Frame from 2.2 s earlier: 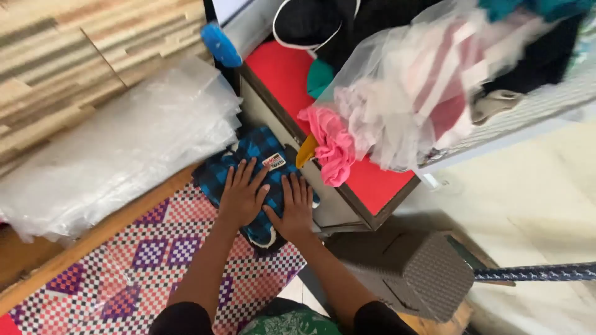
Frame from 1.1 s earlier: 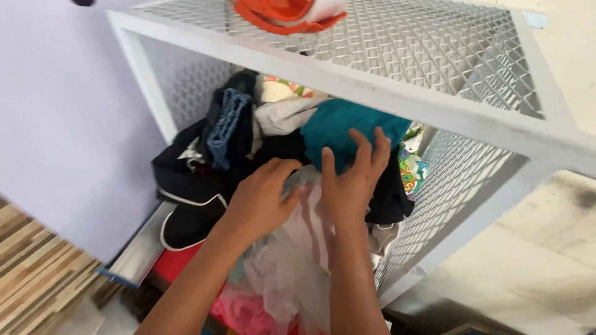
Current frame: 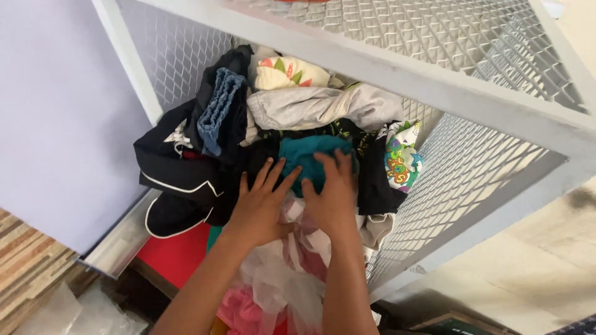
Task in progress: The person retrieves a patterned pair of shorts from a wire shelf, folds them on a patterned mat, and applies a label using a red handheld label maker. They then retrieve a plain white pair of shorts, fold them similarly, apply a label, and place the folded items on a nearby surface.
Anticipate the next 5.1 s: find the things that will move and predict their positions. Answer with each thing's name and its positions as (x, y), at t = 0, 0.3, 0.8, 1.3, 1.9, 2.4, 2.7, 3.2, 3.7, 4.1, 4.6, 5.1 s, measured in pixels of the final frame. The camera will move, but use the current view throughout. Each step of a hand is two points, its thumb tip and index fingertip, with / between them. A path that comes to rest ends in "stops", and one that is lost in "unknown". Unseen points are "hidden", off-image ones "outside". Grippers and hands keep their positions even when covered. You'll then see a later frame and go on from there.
cream shorts with pennant pattern: (291, 73) (291, 73) (296, 78) (256, 100) (261, 327) outside outside outside outside outside outside outside
teal garment: (315, 158) (320, 155) (328, 162) (328, 162) (328, 162) hidden hidden hidden hidden hidden hidden hidden
left hand: (296, 224)/(299, 169) (296, 219)/(297, 182) (271, 160)/(264, 113) (188, 79)/(271, 86) outside outside outside outside outside outside outside outside
right hand: (306, 180)/(317, 156) (297, 159)/(302, 141) (263, 101)/(287, 78) (260, 153)/(240, 118) (299, 263)/(297, 237) outside outside outside outside outside outside outside

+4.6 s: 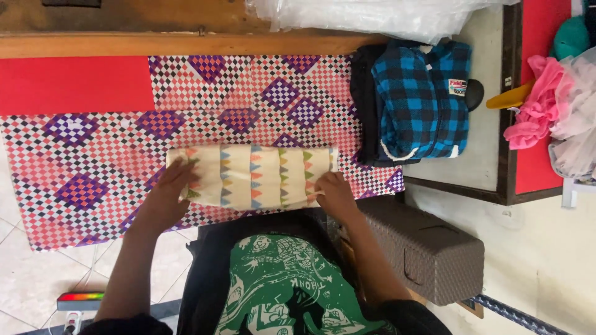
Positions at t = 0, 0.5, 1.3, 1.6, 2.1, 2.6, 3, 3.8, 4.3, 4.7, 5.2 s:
cream shorts with pennant pattern: (253, 176) (253, 141) stops
left hand: (188, 201)/(198, 180) (194, 108)/(173, 84) (243, 133)/(232, 100) (237, 130)/(220, 96) (246, 134)/(237, 103) (233, 126)/(216, 98) (235, 131)/(213, 99) (237, 134)/(214, 98) (238, 135)/(216, 98) (237, 136)/(216, 98) (236, 138)/(212, 96)
right hand: (319, 197)/(318, 192) (319, 105)/(326, 87) (239, 131)/(239, 102) (306, 113)/(322, 93) (254, 124)/(260, 96) (294, 97)/(307, 73) (232, 121)/(220, 116) (231, 118)/(231, 121) (235, 121)/(231, 121) (226, 116)/(225, 116) (230, 78)/(226, 76)

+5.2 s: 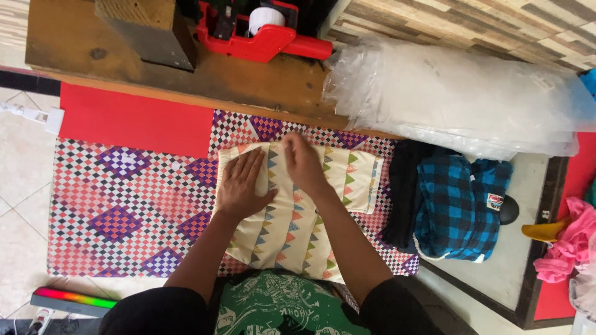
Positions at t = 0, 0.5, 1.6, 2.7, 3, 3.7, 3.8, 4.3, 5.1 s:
cream shorts with pennant pattern: (294, 208) (294, 208) (294, 208) (300, 187) (299, 173) (298, 177) (290, 193) (289, 207) (289, 207)
left hand: (273, 195)/(262, 152) (274, 194)/(264, 154) (265, 184)/(267, 163) (232, 186)/(228, 177) (237, 140)/(228, 136) (206, 189)/(214, 175) (222, 224)/(222, 197) (297, 227)/(303, 201) (299, 241)/(309, 212)
right hand: (287, 145)/(283, 142) (305, 125)/(302, 114) (343, 186)/(366, 172) (375, 198)/(375, 191) (374, 162)/(377, 157) (387, 223)/(392, 225) (367, 234)/(371, 230) (325, 205)/(330, 186) (312, 189)/(317, 172)

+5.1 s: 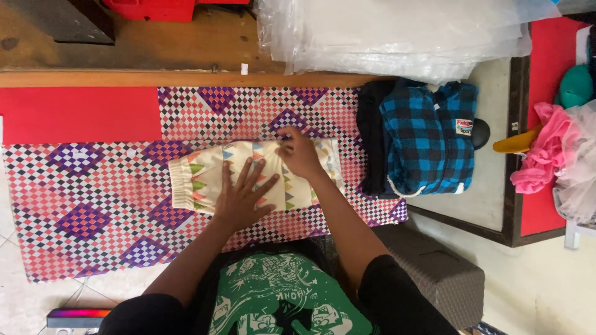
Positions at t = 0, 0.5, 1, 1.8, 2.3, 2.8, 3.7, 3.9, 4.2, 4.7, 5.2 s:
cream shorts with pennant pattern: (256, 176) (256, 176) (256, 176) (256, 176) (262, 172) (256, 173) (274, 169) (272, 174) (271, 173) (265, 171) (265, 171)
left hand: (274, 206)/(278, 176) (284, 176)/(283, 151) (274, 184)/(278, 159) (252, 185)/(243, 154) (288, 215)/(284, 183) (255, 171)/(233, 156) (257, 180)/(245, 170) (251, 186)/(234, 170) (248, 172)/(240, 170) (271, 193)/(268, 157) (273, 199)/(267, 154)
right hand: (277, 152)/(279, 134) (300, 157)/(308, 146) (311, 162)/(312, 143) (306, 168)/(319, 145) (323, 177)/(337, 164) (243, 211)/(241, 178) (284, 222)/(265, 202) (298, 186)/(301, 167) (292, 159)/(296, 159) (270, 178)/(269, 169) (274, 176)/(273, 173)

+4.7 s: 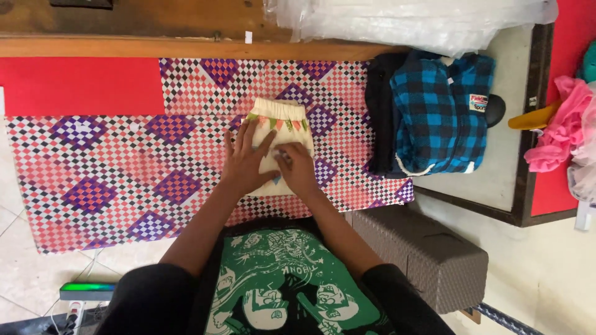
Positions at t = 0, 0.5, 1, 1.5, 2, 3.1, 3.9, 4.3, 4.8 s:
red handheld label maker: outside outside outside outside outside (275, 217) (292, 268) (287, 257) (280, 242)
small white sticker: (277, 155) (280, 152) (278, 114) (255, 42) hidden (247, 38) stops
left hand: (276, 170)/(274, 133) (278, 176)/(273, 130) (280, 175)/(273, 130) (279, 172)/(274, 132) (248, 106)/(240, 76) (242, 244)/(273, 166) (250, 239)/(282, 193) (248, 226)/(281, 186) (248, 211)/(281, 176)
right hand: (276, 155)/(275, 146) (280, 153)/(279, 150) (276, 112)/(278, 114) (253, 41)/(277, 42) outside (301, 232)/(312, 184) (330, 268)/(332, 242) (328, 254)/(327, 225) (321, 231)/(320, 210)

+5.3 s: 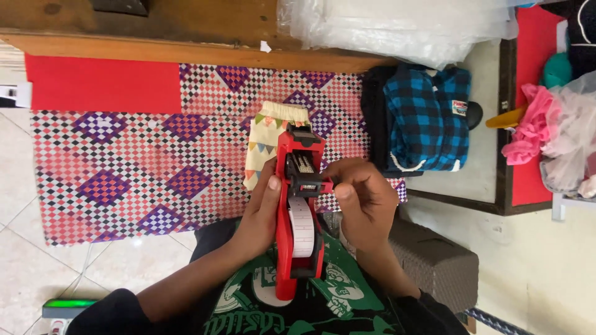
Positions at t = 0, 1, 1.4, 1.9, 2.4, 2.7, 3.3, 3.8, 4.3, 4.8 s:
left hand: (273, 177)/(296, 156) (285, 180)/(306, 164) (283, 178)/(304, 162) (283, 176)/(303, 159) (283, 176)/(302, 158) (283, 175)/(302, 156) (273, 176)/(292, 154) (271, 176)/(290, 151) (264, 177)/(287, 154) (265, 177)/(288, 153)
right hand: (340, 181)/(333, 188) (340, 196)/(343, 179) (336, 196)/(342, 175) (334, 189)/(343, 173) (334, 187)/(341, 168) (334, 186)/(339, 168) stops

